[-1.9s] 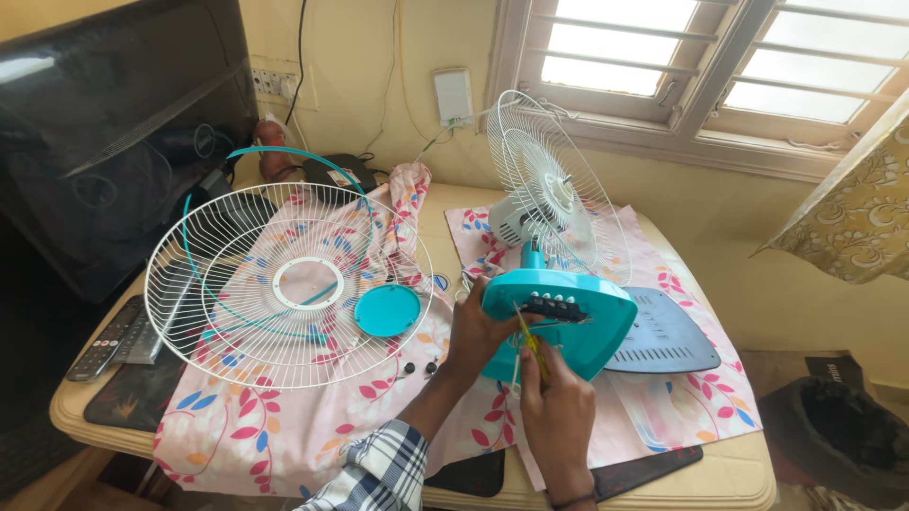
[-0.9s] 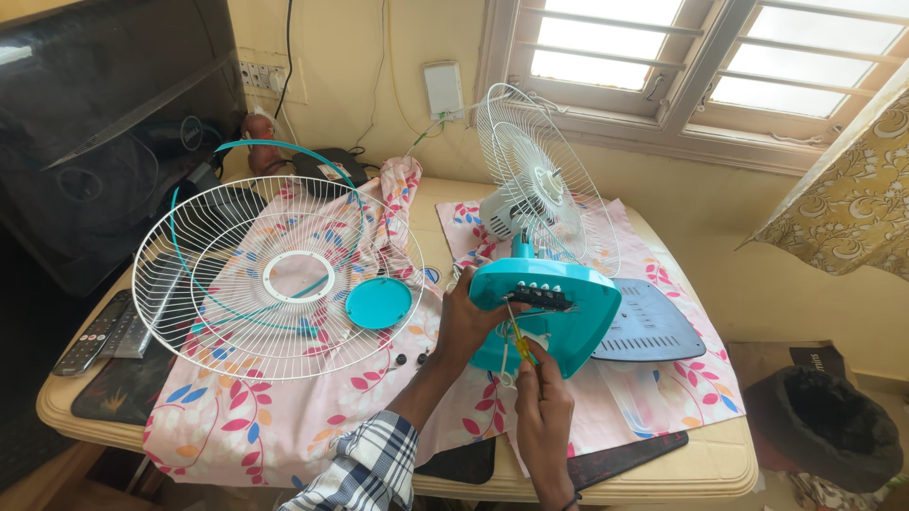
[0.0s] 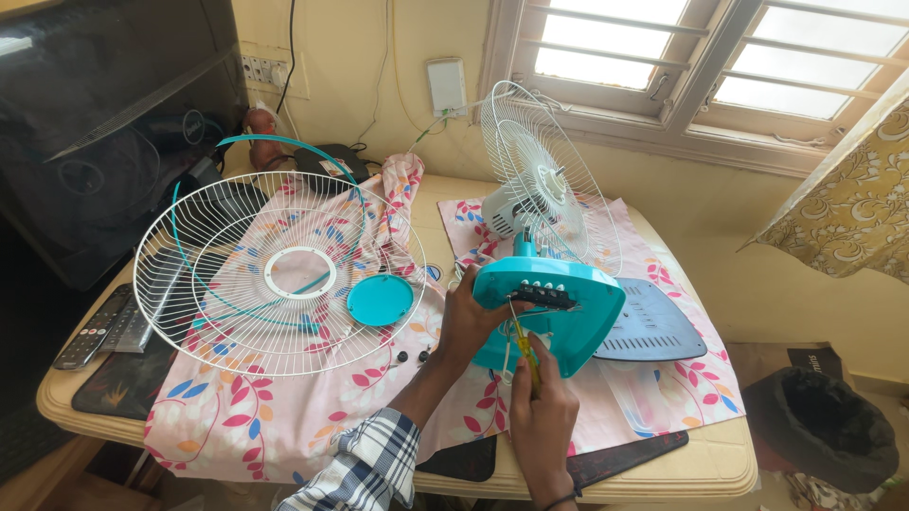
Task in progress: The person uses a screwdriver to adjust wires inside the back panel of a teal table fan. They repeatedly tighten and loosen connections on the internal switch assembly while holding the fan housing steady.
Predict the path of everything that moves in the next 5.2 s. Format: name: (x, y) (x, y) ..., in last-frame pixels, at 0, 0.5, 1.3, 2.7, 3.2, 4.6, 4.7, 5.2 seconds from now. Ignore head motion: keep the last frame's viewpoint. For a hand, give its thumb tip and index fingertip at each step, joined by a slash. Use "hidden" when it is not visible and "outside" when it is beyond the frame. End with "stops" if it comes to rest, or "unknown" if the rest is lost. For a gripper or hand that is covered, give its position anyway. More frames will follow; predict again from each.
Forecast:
yellow-handled screwdriver: (524, 343) (517, 330) (514, 348) (517, 326) (519, 327) (522, 350) stops
right hand: (522, 362)/(532, 335) (517, 372)/(522, 326) (505, 352)/(518, 339) (519, 361)/(518, 324) (521, 343)/(525, 338) (521, 372)/(512, 349) (528, 378)/(518, 349) (528, 358)/(522, 341)

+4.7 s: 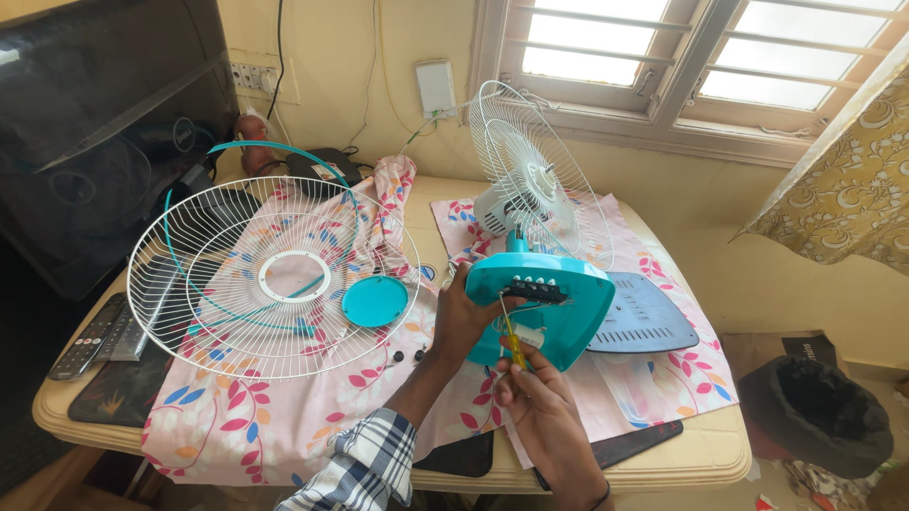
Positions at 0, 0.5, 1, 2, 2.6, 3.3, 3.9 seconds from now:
right hand: (521, 370)/(511, 343) (521, 351)/(515, 334) (518, 354)/(519, 320) (531, 363)/(533, 336) (525, 358)/(521, 334) (510, 345)/(521, 321) (511, 341)/(524, 318)

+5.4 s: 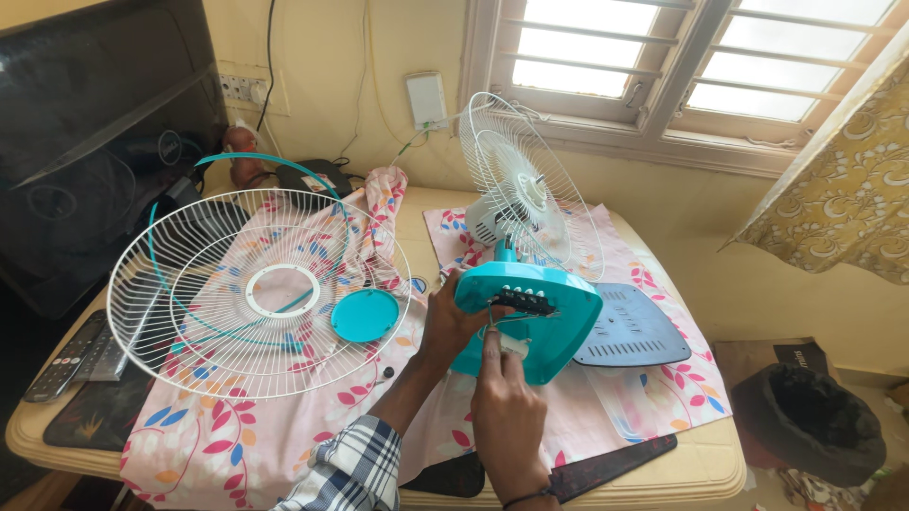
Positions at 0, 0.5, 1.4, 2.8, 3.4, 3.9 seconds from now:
yellow-handled screwdriver: (491, 326) (500, 341) (496, 352) (501, 347) (507, 352) (499, 349)
right hand: (491, 377)/(496, 330) (489, 360)/(494, 332) (493, 372)/(494, 334) (496, 367)/(491, 344) (502, 374)/(512, 341) (500, 371)/(501, 342)

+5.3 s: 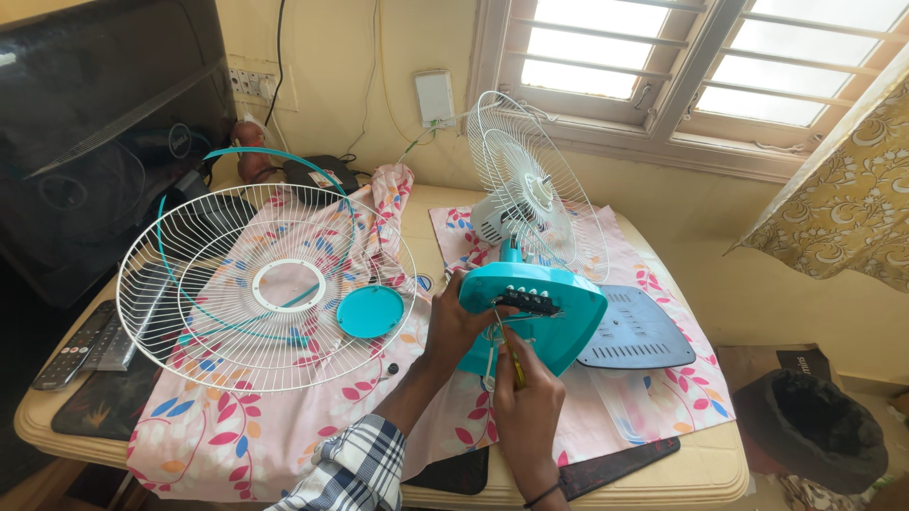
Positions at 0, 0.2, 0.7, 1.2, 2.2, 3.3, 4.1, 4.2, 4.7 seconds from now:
yellow-handled screwdriver: (511, 355) (501, 324) (510, 342) (503, 343) (506, 338) (496, 323) (503, 340) (502, 336) (511, 352)
right hand: (503, 350)/(504, 328) (506, 352)/(503, 325) (507, 346)/(512, 338) (501, 367)/(496, 335) (502, 366)/(499, 335) (502, 366)/(498, 323) (500, 365)/(491, 332) (500, 364)/(491, 329) (506, 368)/(512, 339)

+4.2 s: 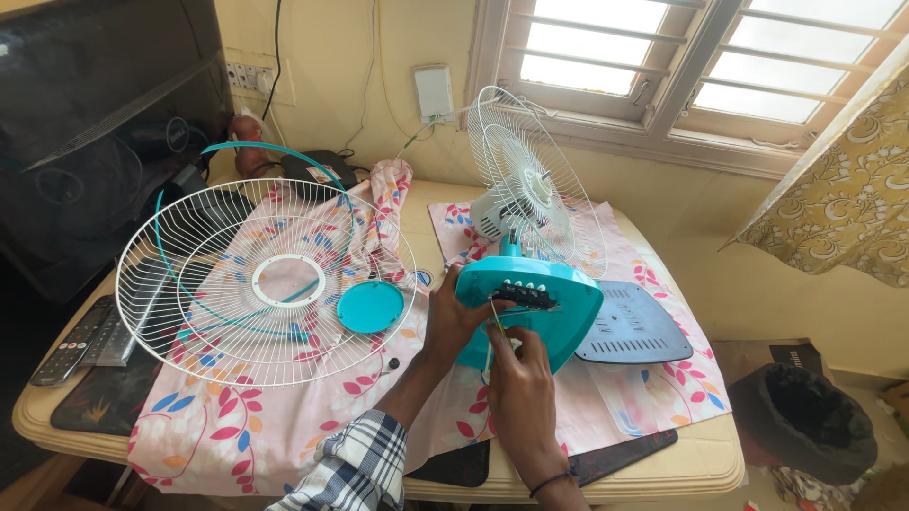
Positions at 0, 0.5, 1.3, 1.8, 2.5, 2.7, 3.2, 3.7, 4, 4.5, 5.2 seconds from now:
yellow-handled screwdriver: (501, 331) (511, 347) (511, 339) (500, 325) (504, 336) (515, 340) (569, 409) (562, 393) stops
left hand: (512, 306)/(482, 278) (512, 306)/(481, 277) (511, 306)/(480, 273) (510, 305)/(481, 274) (511, 304)/(482, 274) (510, 303)/(481, 273) (504, 303)/(475, 272) (506, 304)/(474, 276) (509, 303)/(475, 276) (509, 300)/(473, 270) (486, 306)/(482, 292)
right hand: (500, 358)/(491, 323) (506, 363)/(511, 333) (516, 352)/(513, 333) (501, 355)/(503, 332) (502, 362)/(492, 328) (517, 359)/(521, 329) (572, 387)/(586, 375) (558, 373)/(566, 361) (538, 346)/(547, 331) (527, 313)/(524, 287) (533, 324)/(563, 296)

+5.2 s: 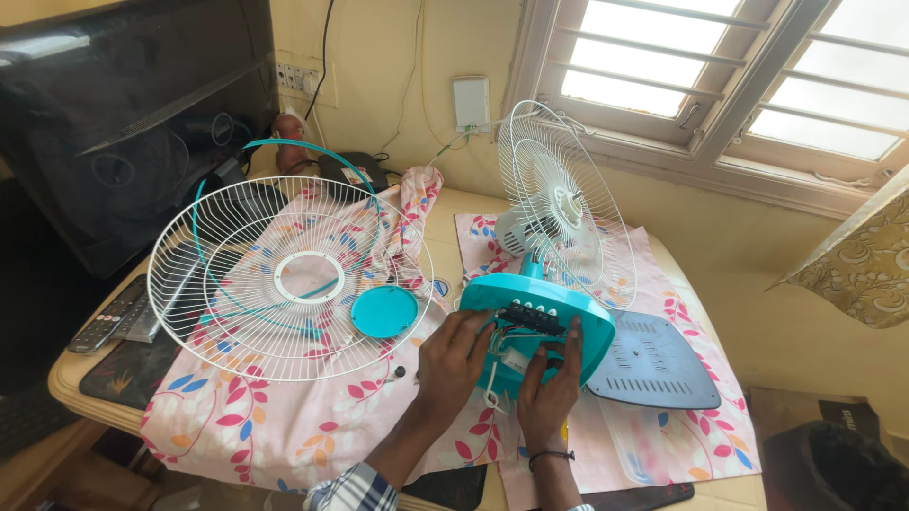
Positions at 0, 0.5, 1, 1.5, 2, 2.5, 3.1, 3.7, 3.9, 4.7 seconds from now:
left hand: (491, 328)/(488, 313) (494, 324)/(489, 314) (498, 313)/(485, 329) (504, 324)/(485, 334) (496, 322)/(484, 319) (491, 316)/(480, 330) (400, 363)/(409, 348) (412, 388)/(410, 381) (411, 386)/(408, 378) (457, 364)/(433, 319)
right hand: (541, 351)/(576, 326) (538, 355)/(574, 328) (533, 357)/(570, 330) (533, 356)/(570, 330) (533, 355)/(569, 328) (533, 357)/(569, 330) (530, 359)/(574, 329) (525, 363)/(581, 329) (526, 364)/(580, 330) (540, 367)/(580, 348)

